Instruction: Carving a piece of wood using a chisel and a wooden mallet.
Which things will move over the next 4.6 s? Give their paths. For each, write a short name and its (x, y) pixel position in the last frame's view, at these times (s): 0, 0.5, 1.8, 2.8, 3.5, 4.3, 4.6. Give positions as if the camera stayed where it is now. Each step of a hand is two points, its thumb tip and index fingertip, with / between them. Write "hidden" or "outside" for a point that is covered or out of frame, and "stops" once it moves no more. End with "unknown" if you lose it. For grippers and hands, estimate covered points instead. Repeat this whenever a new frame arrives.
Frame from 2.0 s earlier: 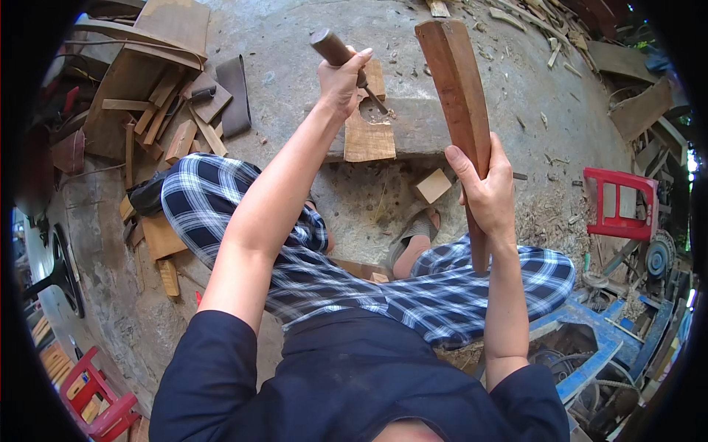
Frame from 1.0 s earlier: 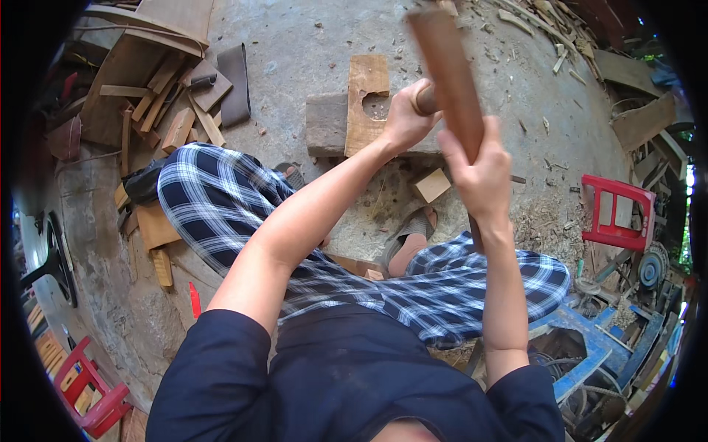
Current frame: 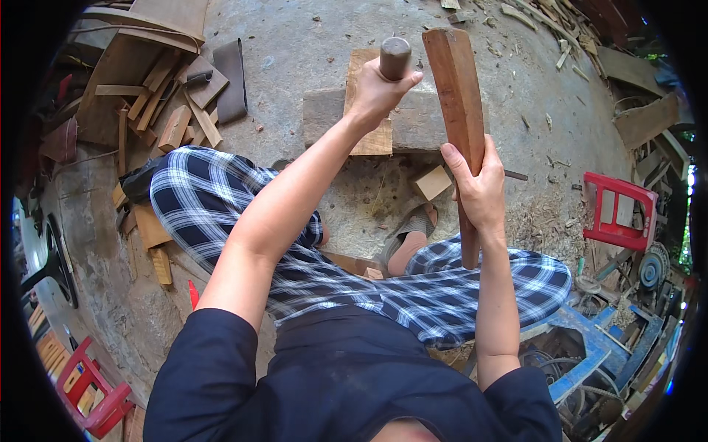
chisel with round wooden handle: (392, 71) (412, 97) (419, 87) (341, 146) (386, 43) (386, 50) (410, 79)
long wooden club mallet: (464, 133) (459, 111) (477, 124) (460, 132) (477, 137) (459, 128) (490, 95)
left hand: (422, 76)/(410, 78) (444, 108)/(439, 90) (449, 96)/(437, 88) (373, 154)/(372, 115) (425, 26)/(406, 30) (415, 46)/(406, 51) (446, 85)/(439, 77)
right hand: (445, 145)/(459, 144) (441, 132)/(468, 120) (457, 138)/(471, 139) (445, 145)/(453, 144) (460, 151)/(466, 151) (441, 147)/(450, 147) (461, 125)/(471, 119)

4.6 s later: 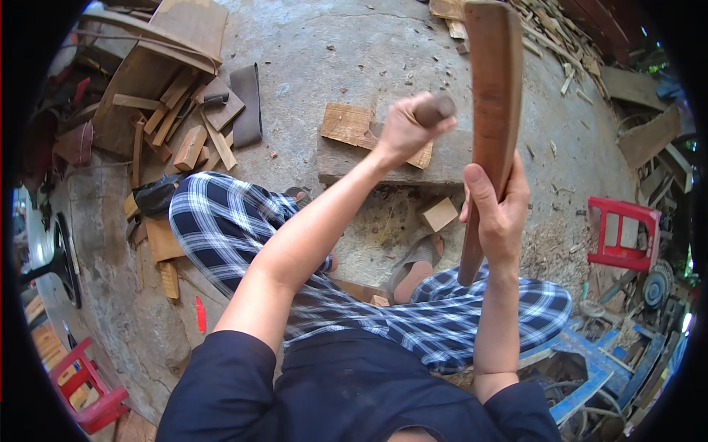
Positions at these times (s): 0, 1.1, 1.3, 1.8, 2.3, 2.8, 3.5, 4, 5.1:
chisel with round wooden handle: (420, 117) (421, 130) (420, 134) (419, 137) (428, 149) (412, 142) (376, 106) (402, 130) (382, 96)
long wooden club mallet: (493, 138) (533, 138) (463, 147) (457, 149) (543, 153) (447, 164) (466, 168) (448, 143) (461, 162)
left hand: (453, 124)/(447, 116) (445, 136)/(435, 124) (446, 141)/(437, 130) (445, 142)/(440, 126) (444, 150)/(441, 140) (433, 149)/(429, 138) (411, 104)/(396, 109) (432, 137)/(423, 127) (413, 93)/(399, 103)
right hand: (466, 168)/(475, 160) (499, 165)/(503, 147) (440, 172)/(464, 161) (434, 178)/(458, 167) (495, 175)/(505, 159) (429, 192)/(457, 176) (444, 188)/(458, 187) (433, 169)/(457, 157) (439, 183)/(455, 182)

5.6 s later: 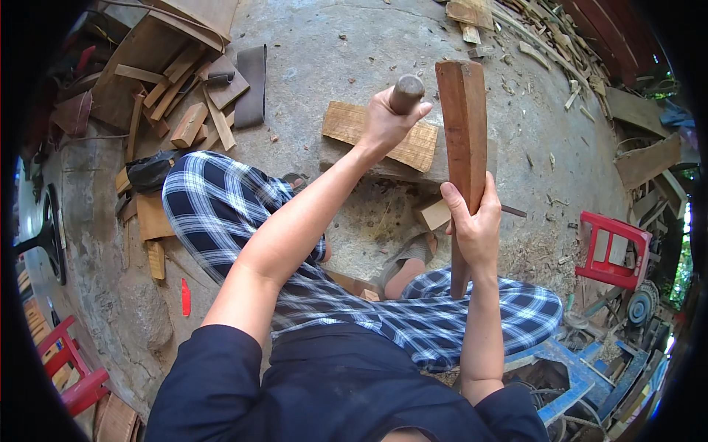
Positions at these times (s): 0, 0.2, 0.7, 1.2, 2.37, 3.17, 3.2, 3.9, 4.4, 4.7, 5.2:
chisel with round wooden handle: (402, 104) (394, 97) (391, 98) (388, 93) (441, 143) (421, 133) (420, 132) (393, 91) (399, 98) (406, 104) (400, 101)
long wooden club mallet: (467, 164) (468, 158) (463, 153) hidden (496, 164) (463, 155) (461, 151) (472, 170) stops
left hand: (431, 107)/(418, 108) (426, 96)/(411, 106) (422, 99)/(409, 102) (421, 86)/(409, 99) (455, 145)/(453, 135) (445, 137)/(434, 125) (447, 138)/(436, 125) (427, 88)/(413, 96) (431, 96)/(418, 103) (437, 99)/(424, 104) (432, 92)/(419, 99)

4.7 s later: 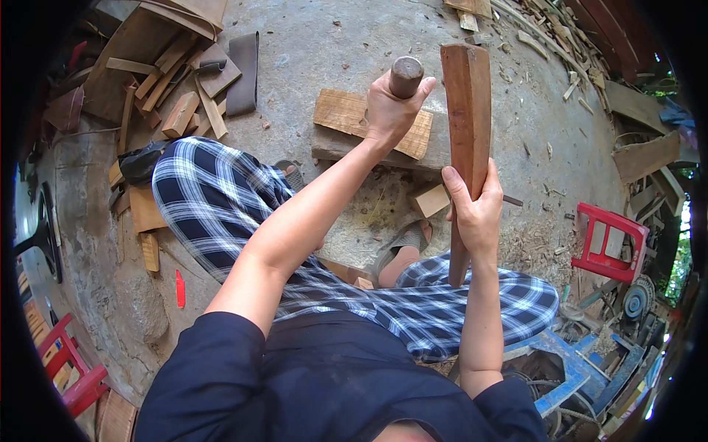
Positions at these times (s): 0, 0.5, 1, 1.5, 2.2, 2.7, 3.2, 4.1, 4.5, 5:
chisel with round wooden handle: (400, 88) (394, 85) (426, 108) (408, 103) (390, 81) (427, 112) (402, 86) (421, 94) (425, 113) (388, 78)
long wooden club mallet: (470, 149) (468, 155) (523, 124) (451, 136) (467, 156) (508, 131) (479, 148) (489, 111) (468, 127) (474, 143)
left hand: (433, 84)/(419, 89) (428, 77)/(414, 84) (453, 103)/(440, 102) (439, 105)/(436, 101) (422, 74)/(407, 89) (453, 111)/(442, 105) (433, 86)/(422, 89) (452, 93)/(438, 90) (452, 115)/(441, 106) (419, 65)/(406, 72)
right hand: (447, 166)/(461, 167) (446, 171)/(459, 173) (495, 147)/(503, 142) (431, 162)/(458, 151) (445, 172)/(459, 170) (472, 154)/(483, 149) (454, 170)/(467, 167) (458, 130)/(472, 125) (446, 145)/(463, 143) (453, 153)/(461, 154)

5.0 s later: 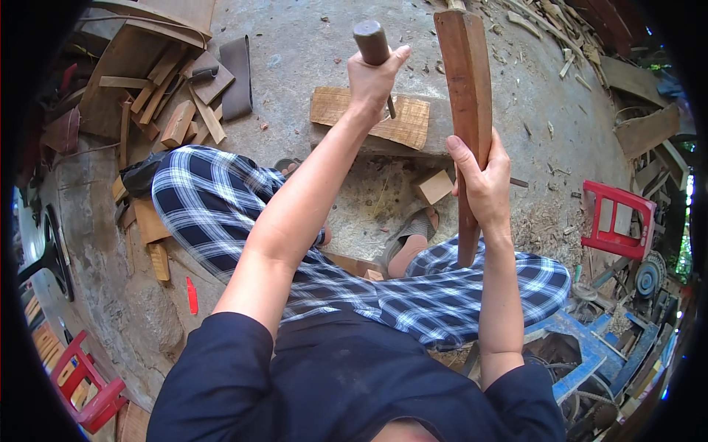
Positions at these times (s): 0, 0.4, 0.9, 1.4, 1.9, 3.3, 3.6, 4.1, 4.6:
chisel with round wooden handle: (379, 66) (386, 65) (390, 65) (421, 93) (407, 93) (435, 111) (432, 119) (429, 122) (360, 81)
long wooden club mallet: (471, 124) (472, 117) (481, 104) (499, 101) (449, 118) (498, 121) (490, 125) (523, 124) (491, 133)
left hand: (409, 50)/(397, 59) (419, 57)/(404, 73) (422, 59)/(412, 65) (449, 91)/(434, 85) (438, 96)/(431, 84) (449, 113)/(444, 101) (448, 121)/(446, 109) (441, 121)/(438, 109) (386, 57)/(374, 68)
right hand: (450, 135)/(460, 136) (450, 134)/(460, 132) (455, 117)/(464, 113) (465, 122)/(484, 118) (433, 137)/(457, 128) (473, 148)/(491, 141) (465, 154)/(488, 145) (474, 157)/(498, 146) (463, 157)/(478, 153)

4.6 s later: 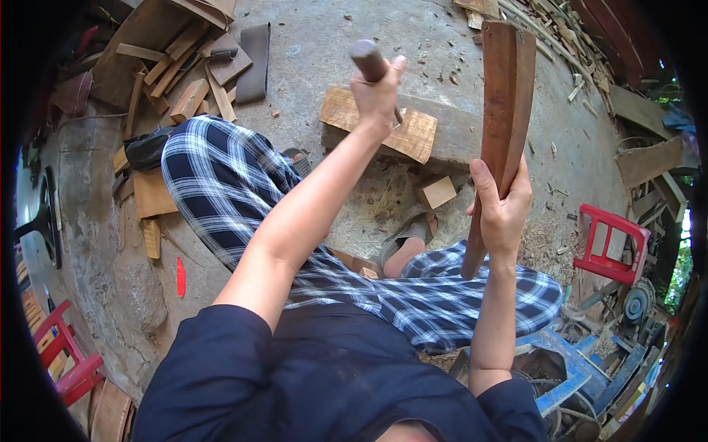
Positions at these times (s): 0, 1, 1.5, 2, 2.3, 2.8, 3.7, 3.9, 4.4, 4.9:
chisel with round wooden handle: (379, 80) (395, 79) (443, 107) (439, 108) (440, 109) (436, 108) (355, 129) (358, 114) (363, 91) (417, 75)
long wooden club mallet: (502, 141) (492, 144) (529, 146) (521, 150) (559, 144) (493, 125) (529, 161) (527, 165) (520, 168) (512, 172)
wooden board with curved notch: (379, 126) (379, 126) (379, 126) (379, 126) (379, 126) (379, 126) (373, 125) (384, 123) (387, 121) (396, 125)
left hand: (407, 59)/(394, 69) (421, 61)/(412, 79) (461, 108)/(454, 94) (457, 108)/(450, 95) (460, 108)/(452, 96) (451, 104)/(442, 95) (371, 140)/(373, 133) (371, 128)/(377, 127) (382, 103)/(384, 100) (456, 79)/(431, 74)
right hand: (475, 160)/(487, 159) (466, 164)/(479, 164) (508, 150)/(513, 144) (497, 158)/(503, 152) (540, 149)/(537, 136) (467, 144)/(486, 139) (524, 156)/(513, 162) (522, 163)/(512, 168) unknown

